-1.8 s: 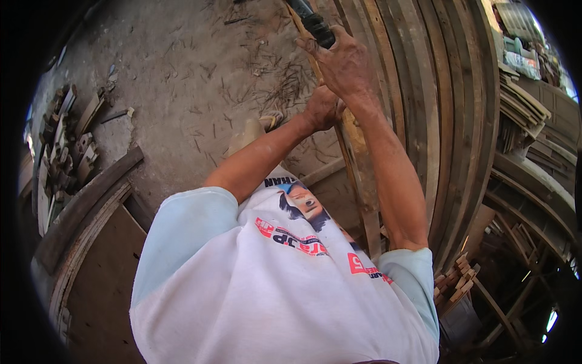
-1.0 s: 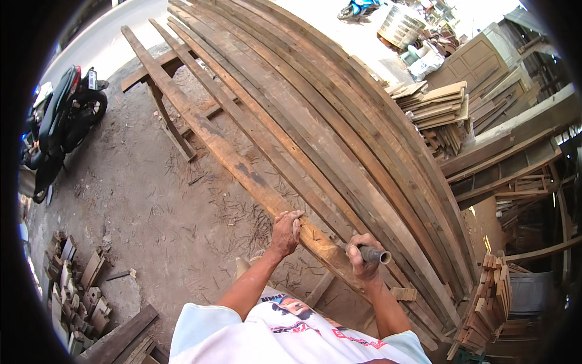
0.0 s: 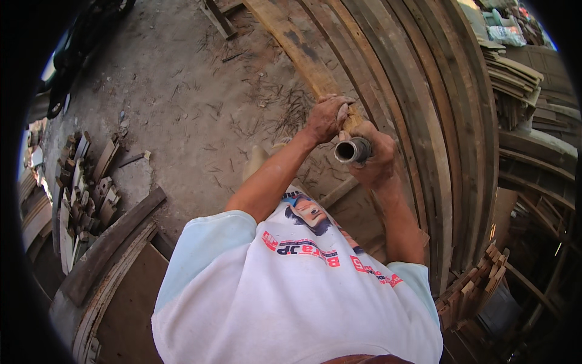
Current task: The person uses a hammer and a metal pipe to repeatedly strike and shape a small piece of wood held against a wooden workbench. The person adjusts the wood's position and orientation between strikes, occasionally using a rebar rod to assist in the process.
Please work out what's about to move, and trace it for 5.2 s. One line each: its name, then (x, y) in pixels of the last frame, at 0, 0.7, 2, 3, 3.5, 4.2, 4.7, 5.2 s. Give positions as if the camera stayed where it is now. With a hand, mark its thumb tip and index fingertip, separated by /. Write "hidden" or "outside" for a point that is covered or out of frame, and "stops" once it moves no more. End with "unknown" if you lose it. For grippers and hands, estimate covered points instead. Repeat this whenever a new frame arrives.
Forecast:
claw hammer with pipe handle: (362, 148) (382, 75) (456, 163) (445, 170) stops
rebar crowbar: hidden hidden hidden (325, 247) (324, 245) (306, 250) (300, 243) hidden
short wooden board with nails: (356, 123) (371, 161) (367, 166) (354, 150) (363, 151) (358, 131) (333, 157) (334, 174)
long wooden plank: (316, 75) (320, 76) (340, 85) (342, 104) (334, 100) (335, 104) (314, 135) (311, 167)
left hand: (346, 108)/(351, 102) (348, 111)/(354, 103) (339, 105)/(341, 96) (333, 92)/(336, 84) (317, 184)/(326, 172) (376, 200)/(392, 192) (352, 217)/(362, 211) (363, 227)/(372, 221)
right hand: (344, 139)/(353, 137) (363, 54)/(369, 63) (470, 183)/(462, 169) (353, 279)/(348, 285) (341, 268)/(339, 268) (317, 276)/(315, 270) (302, 268)/(303, 259) (288, 255)/(291, 249)

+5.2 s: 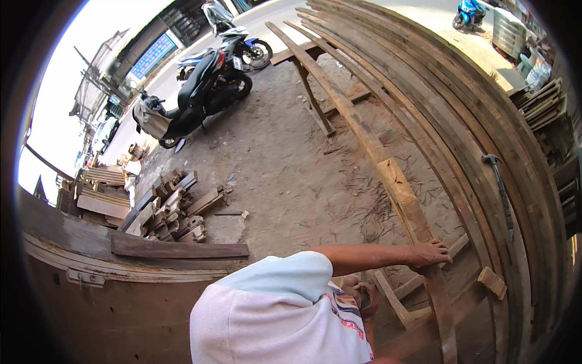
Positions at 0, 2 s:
short wooden board with nails: (403, 196) (413, 215)
long wooden plank: (376, 153) (366, 198)
left hand: (435, 270)/(444, 262) outside

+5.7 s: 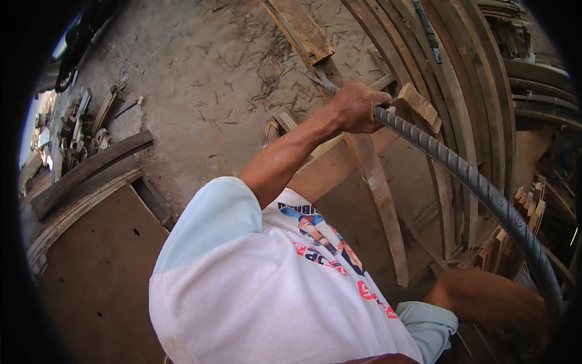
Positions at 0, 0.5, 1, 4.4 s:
rebar crowbar: (436, 150) (407, 195) (431, 179) (416, 193)
left hand: (393, 117)/(382, 113) (375, 132)/(374, 124) (378, 126)/(378, 119) (405, 196)/(413, 182)

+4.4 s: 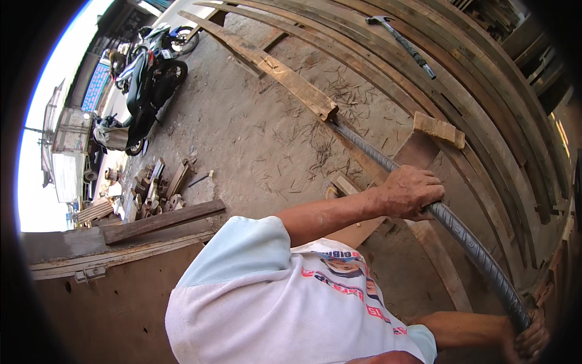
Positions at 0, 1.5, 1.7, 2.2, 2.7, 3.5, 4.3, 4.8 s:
rebar crowbar: (435, 207) (396, 214) (388, 214) (383, 207) (374, 200) (362, 174) (353, 148) (336, 90)
short wooden board with nails: (298, 86) (305, 77) (301, 76) (276, 82) (294, 111) (316, 109) (317, 103) (277, 48)
left hand: (432, 217)/(432, 199) (317, 83)/(319, 92) (322, 70)/(325, 77) (258, 98)/(282, 99) (275, 126)/(300, 130) (327, 146)/(349, 146) (325, 136)/(345, 134) (282, 85)/(305, 87)

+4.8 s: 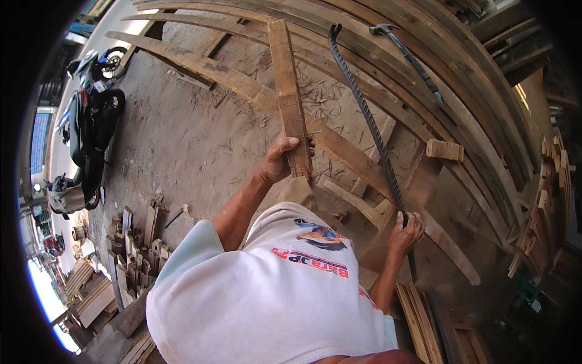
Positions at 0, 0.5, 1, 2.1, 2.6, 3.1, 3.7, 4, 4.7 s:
claw hammer with pipe handle: (411, 60) (411, 60) (411, 60) (406, 61) (345, 96) (362, 56) (331, 53) (319, 117) (324, 133)
rebar crowbar: (384, 159) (387, 162) (386, 162) (377, 138) stops
short wooden board with nails: (289, 98) (289, 127) (280, 127) (278, 122) (279, 120) (279, 120) (281, 120) (282, 119) (275, 115)
left hand: (292, 141)/(310, 130) (267, 157)/(293, 155) (253, 151)/(270, 154) (248, 143)/(258, 148) (253, 141)/(262, 150) (253, 142)/(262, 150) (255, 142)/(264, 148) (256, 142)/(263, 150) (246, 139)/(262, 147)
right hand: (400, 213)/(409, 213) (400, 202)/(409, 196) (398, 197)/(409, 194) (407, 70)/(417, 67) (340, 106)/(344, 107) (337, 85)/(346, 75) (384, 63)/(383, 64) (314, 120)/(326, 123) (314, 140)/(324, 146)

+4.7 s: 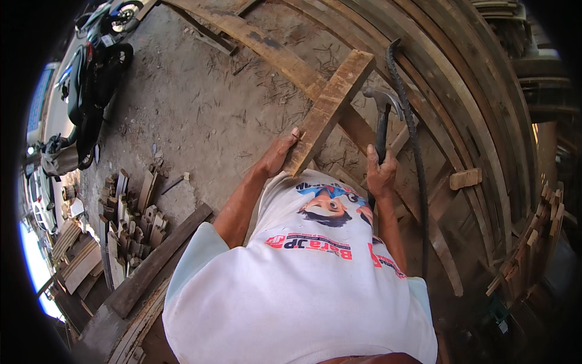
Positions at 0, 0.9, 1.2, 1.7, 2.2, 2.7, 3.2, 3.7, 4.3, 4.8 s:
claw hammer with pipe handle: (381, 146) (397, 152) (399, 153) (414, 177) (384, 184) (383, 183) (383, 184) (381, 186) (401, 190) (376, 187)
short wooden board with nails: (329, 109) (302, 130) (303, 138) (336, 171) (309, 154) (303, 146) (307, 148) (309, 150) stops
left hand: (295, 129)/(305, 138) (280, 122)/(301, 112) (303, 153)/(318, 156) (298, 185)/(301, 153) (294, 179)/(283, 153) (298, 172)/(283, 150) (305, 175)/(290, 155) (307, 176)/(291, 154) (308, 177)/(292, 154) (311, 178)/(292, 148)
right hand: (367, 148)/(372, 154) (367, 163)/(378, 156) (382, 150)/(387, 153) (400, 171)/(398, 172) (377, 183)/(376, 190) (376, 183)/(378, 184) (375, 185)/(378, 185) (377, 189)/(378, 184) (393, 192)/(391, 183) (373, 188)/(376, 184)

